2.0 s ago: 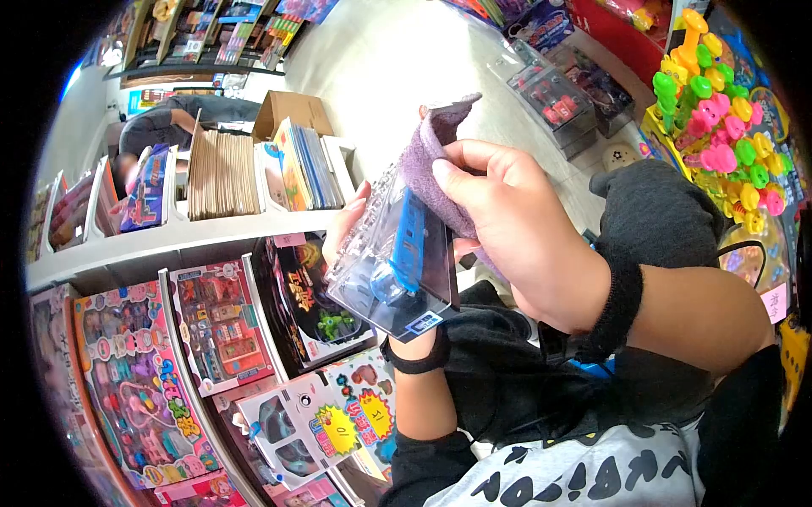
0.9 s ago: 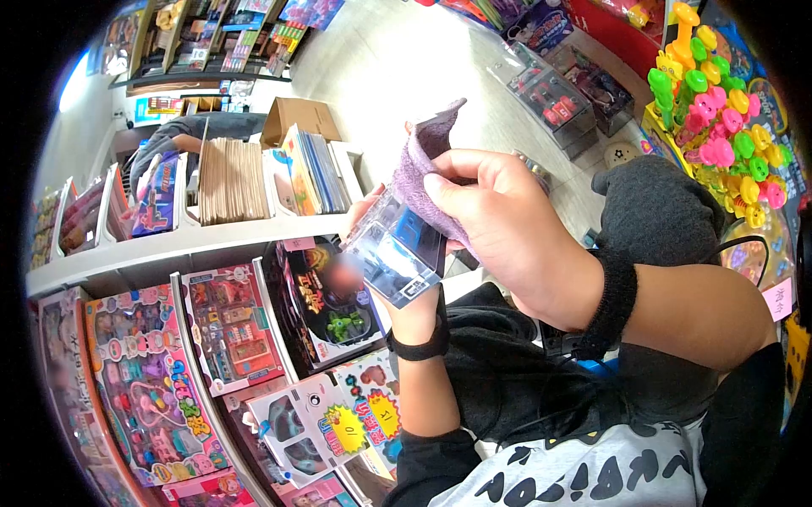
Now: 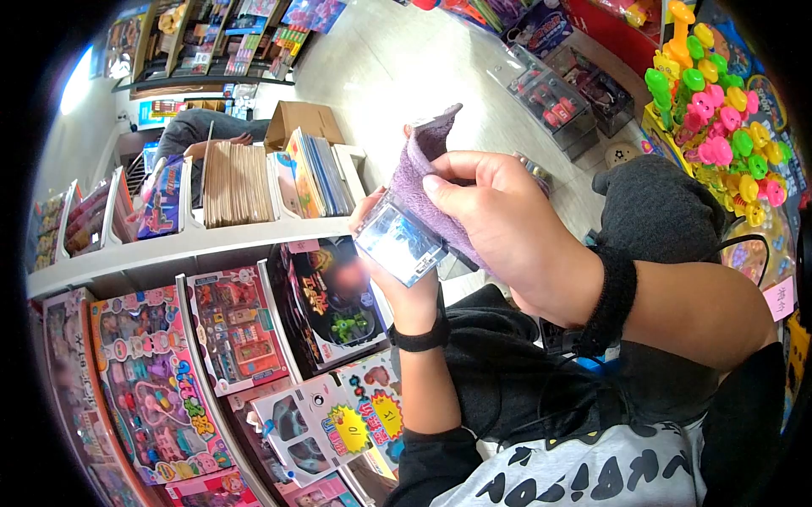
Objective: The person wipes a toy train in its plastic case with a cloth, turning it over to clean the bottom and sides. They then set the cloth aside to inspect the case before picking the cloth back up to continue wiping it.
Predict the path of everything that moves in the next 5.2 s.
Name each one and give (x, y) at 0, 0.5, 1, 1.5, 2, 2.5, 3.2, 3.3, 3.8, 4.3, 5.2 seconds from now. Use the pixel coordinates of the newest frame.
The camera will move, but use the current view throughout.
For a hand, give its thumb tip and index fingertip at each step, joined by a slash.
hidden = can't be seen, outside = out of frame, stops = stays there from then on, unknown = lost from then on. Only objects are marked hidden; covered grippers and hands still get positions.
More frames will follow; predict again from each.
blue toy train in clear plastic case: (401, 237) (406, 231) (409, 229) (357, 255) (329, 286) (328, 274) (358, 262) (363, 259) (418, 263) (397, 266) (340, 274)
purple cloth: (422, 177) (432, 187) (439, 193) (432, 201) (422, 213) (414, 235) (412, 248) (409, 252) (451, 243) (422, 247) (431, 282)
left hand: (422, 211)/(379, 195) (424, 215)/(382, 194) (428, 220)/(384, 196) (393, 271)/(328, 225) (313, 360)/(304, 243) (297, 322)/(312, 229) (303, 271)/(337, 227) (310, 265)/(352, 221) (384, 238)/(415, 242) (397, 272)/(384, 246) (286, 285)/(309, 243)
right hand: (427, 177)/(411, 198) (434, 175)/(416, 199) (428, 175)/(405, 186) (429, 147)/(407, 170) (415, 152)/(391, 162) (395, 190)/(381, 199) (394, 208)/(379, 216) (394, 214)/(380, 223) (420, 195)/(403, 196) (389, 214)/(375, 223) (399, 253)/(390, 264)

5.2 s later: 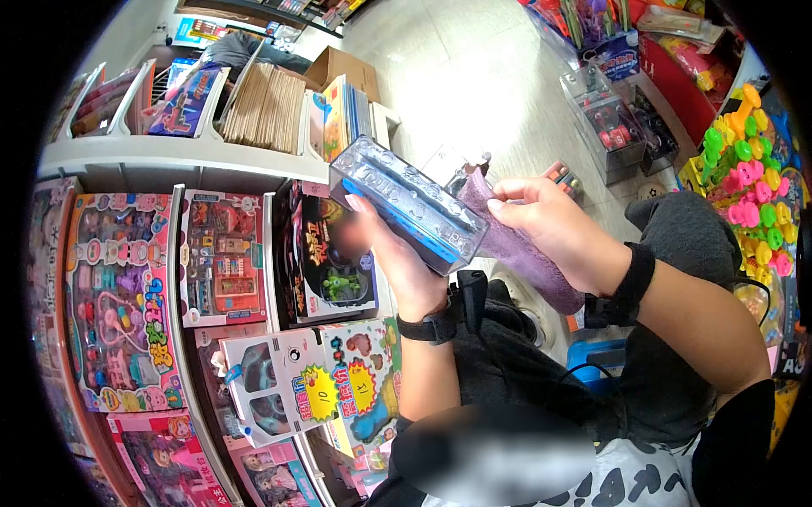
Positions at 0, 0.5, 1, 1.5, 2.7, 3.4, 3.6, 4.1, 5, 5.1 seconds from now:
blue toy train in clear plastic case: (410, 205) (418, 202) (420, 202) (442, 201) (479, 202) (477, 198) (489, 201) (507, 208) (522, 221) (519, 221)
purple cloth: (513, 241) (518, 233) (508, 206) (507, 185) (532, 222) (535, 217) (543, 213) (558, 203) (564, 181) (561, 182)
left hand: (347, 197)/(378, 164) (360, 187)/(384, 163) (371, 183)/(402, 167) (374, 194)/(405, 164) (436, 176)/(452, 177) (434, 177)/(429, 167) (440, 178)/(440, 168) (473, 175)/(479, 172) (492, 179)/(504, 186) (487, 176)/(507, 182)
right hand: (488, 201)/(471, 211) (499, 193)/(482, 201) (505, 177)/(489, 188) (515, 197)/(512, 204) (528, 190)/(512, 198) (531, 183)/(516, 192) (536, 169)/(519, 174) (545, 154)/(528, 156) (564, 127)/(544, 127) (562, 124)/(542, 125)

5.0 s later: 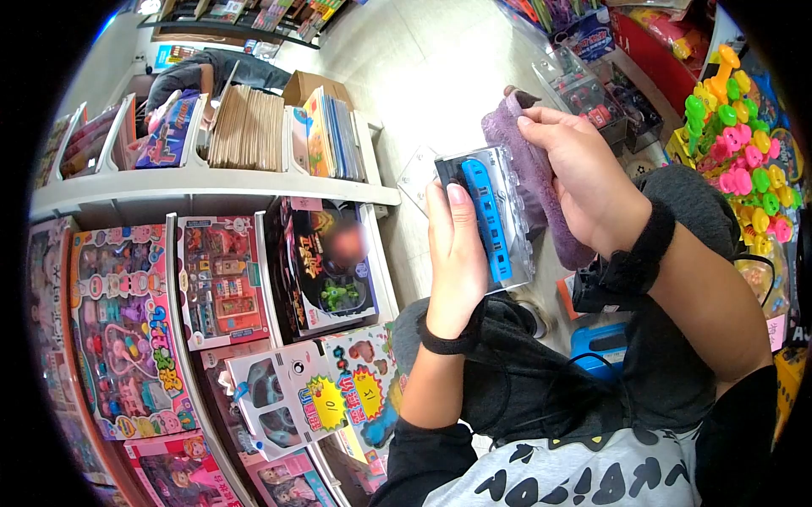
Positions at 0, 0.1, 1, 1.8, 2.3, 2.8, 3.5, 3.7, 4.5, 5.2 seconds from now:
blue toy train in clear plastic case: (490, 217) (486, 217) (383, 213) (410, 195) (433, 181) (447, 177) (459, 171) stops
purple cloth: (528, 171) (525, 172) (454, 210) (481, 191) (509, 220) (519, 230) (520, 234) (519, 234) (520, 225) (522, 220)
left hand: (451, 179)/(469, 183) (446, 177)/(471, 179) (328, 211)/(353, 179) (358, 201)/(363, 177) (415, 176)/(396, 166) (444, 170)/(417, 161) (462, 173)/(422, 158) (464, 174)/(423, 158) (468, 175)/(430, 160) (480, 178)/(425, 155)
right hand: (521, 115)/(501, 118) (518, 112)/(498, 116) (454, 204)/(455, 213) (480, 186)/(472, 190) (497, 181)/(485, 192) (499, 182)/(486, 190) (501, 183)/(487, 188) (500, 183)/(485, 187) (503, 172)/(484, 174) (508, 166)/(490, 168)

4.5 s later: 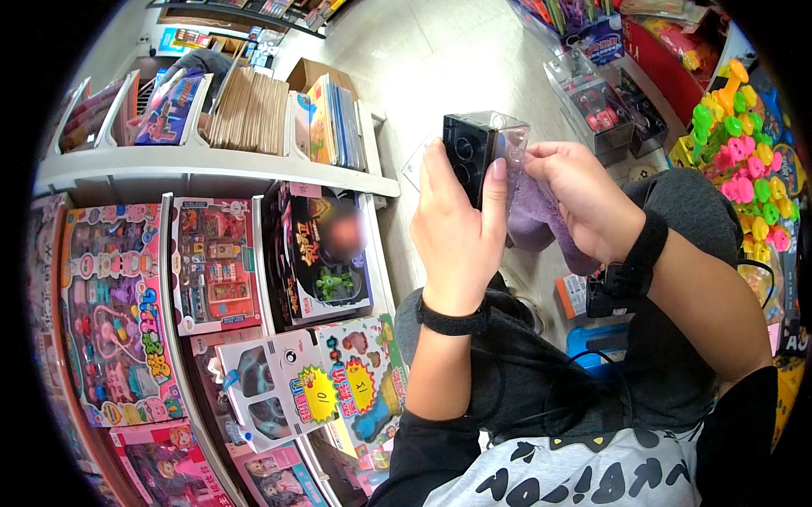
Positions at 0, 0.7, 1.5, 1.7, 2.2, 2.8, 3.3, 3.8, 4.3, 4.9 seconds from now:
blue toy train in clear plastic case: (486, 155) (485, 152) (491, 158) (491, 161) (492, 163) (514, 179) (490, 170) (481, 166) (492, 165) (484, 164)
purple cloth: (537, 213) (538, 208) (547, 187) (547, 179) (549, 179) (557, 162) (546, 161) (543, 161) (547, 163) (544, 169)
left hand: (491, 157)/(452, 141) (503, 161)/(447, 135) (502, 162)/(450, 136) (503, 164)/(453, 137) (505, 167)/(454, 140) (520, 175)/(486, 151) (485, 159)/(454, 150) (488, 158)/(447, 147) (501, 168)/(455, 145) (495, 157)/(446, 140)
right hand: (522, 159)/(503, 160) (528, 153)/(510, 155) (539, 132)/(525, 135) (544, 123)/(529, 125) (547, 120)/(533, 122) (549, 104)/(535, 104) (544, 105)/(529, 107) (542, 108)/(525, 111) (539, 111)/(524, 114) (536, 117)/(522, 122)

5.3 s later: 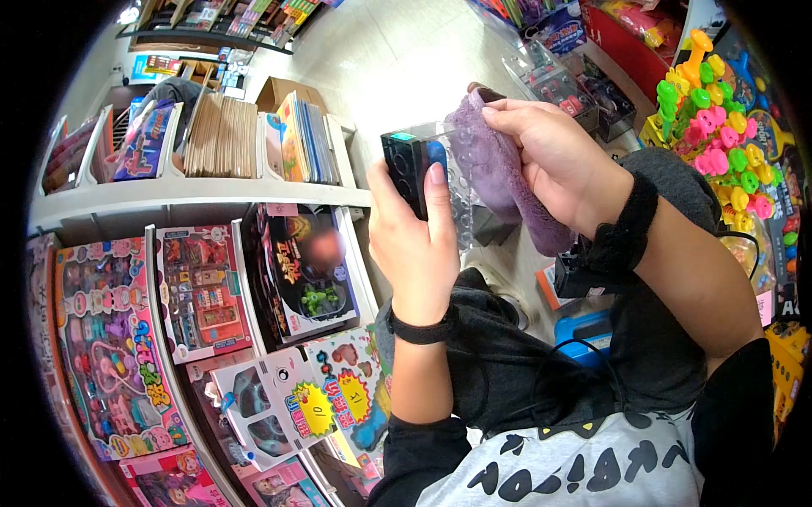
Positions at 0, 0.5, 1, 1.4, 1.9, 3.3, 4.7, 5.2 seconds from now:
blue toy train in clear plastic case: (429, 175) (420, 175) (430, 175) (440, 174) (448, 177) (418, 167) (384, 173) (381, 177)
purple cloth: (492, 165) (490, 166) (493, 165) (496, 165) (498, 167) (465, 170) (448, 184) (444, 174)
left hand: (430, 162)/(399, 160) (420, 163)/(383, 162) (437, 172)/(398, 158) (452, 178)/(405, 156) (460, 173)/(414, 154) (408, 163)/(391, 158) (368, 174)/(343, 165) (365, 193)/(335, 174)
right hand: (488, 111)/(470, 116) (480, 120)/(465, 123) (488, 116)/(471, 120) (490, 113)/(474, 120) (490, 118)/(470, 122) (463, 136)/(452, 147) (444, 161)/(441, 174) (443, 156)/(441, 167)

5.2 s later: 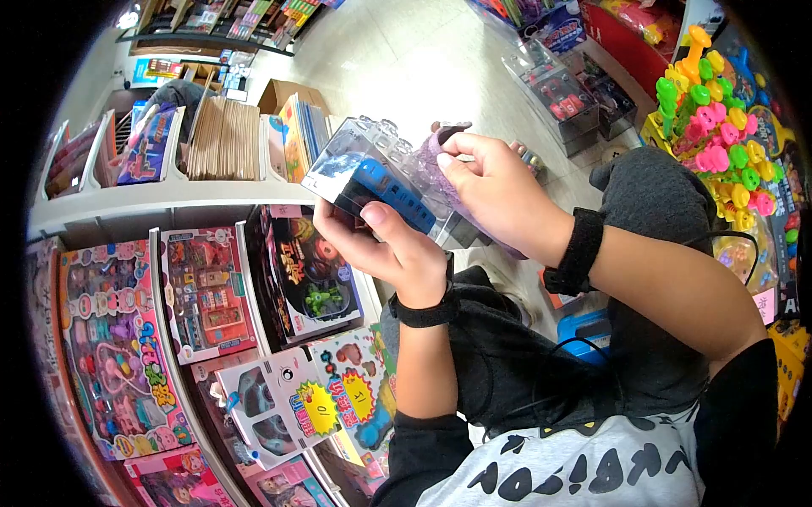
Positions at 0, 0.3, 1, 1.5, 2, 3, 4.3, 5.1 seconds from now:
blue toy train in clear plastic case: (379, 180) (378, 179) (378, 183) (380, 182) (369, 195) (443, 192) (458, 211) (460, 199)
purple cloth: (443, 175) (442, 174) (449, 183) (450, 184) (469, 202) (513, 188) (470, 146) (462, 96)
left hand: (364, 196)/(335, 177) (364, 203)/(332, 183) (356, 206)/(335, 184) (368, 211)/(337, 180) (300, 208)/(319, 169) (392, 157)/(438, 177) (436, 178)/(430, 204) (413, 152)/(450, 142)
right hand: (441, 158)/(439, 169) (439, 155)/(435, 166) (442, 156)/(438, 164) (444, 156)/(438, 164) (440, 157)/(429, 169) (468, 124)/(452, 128) (462, 133)/(459, 140) (445, 132)/(448, 127)

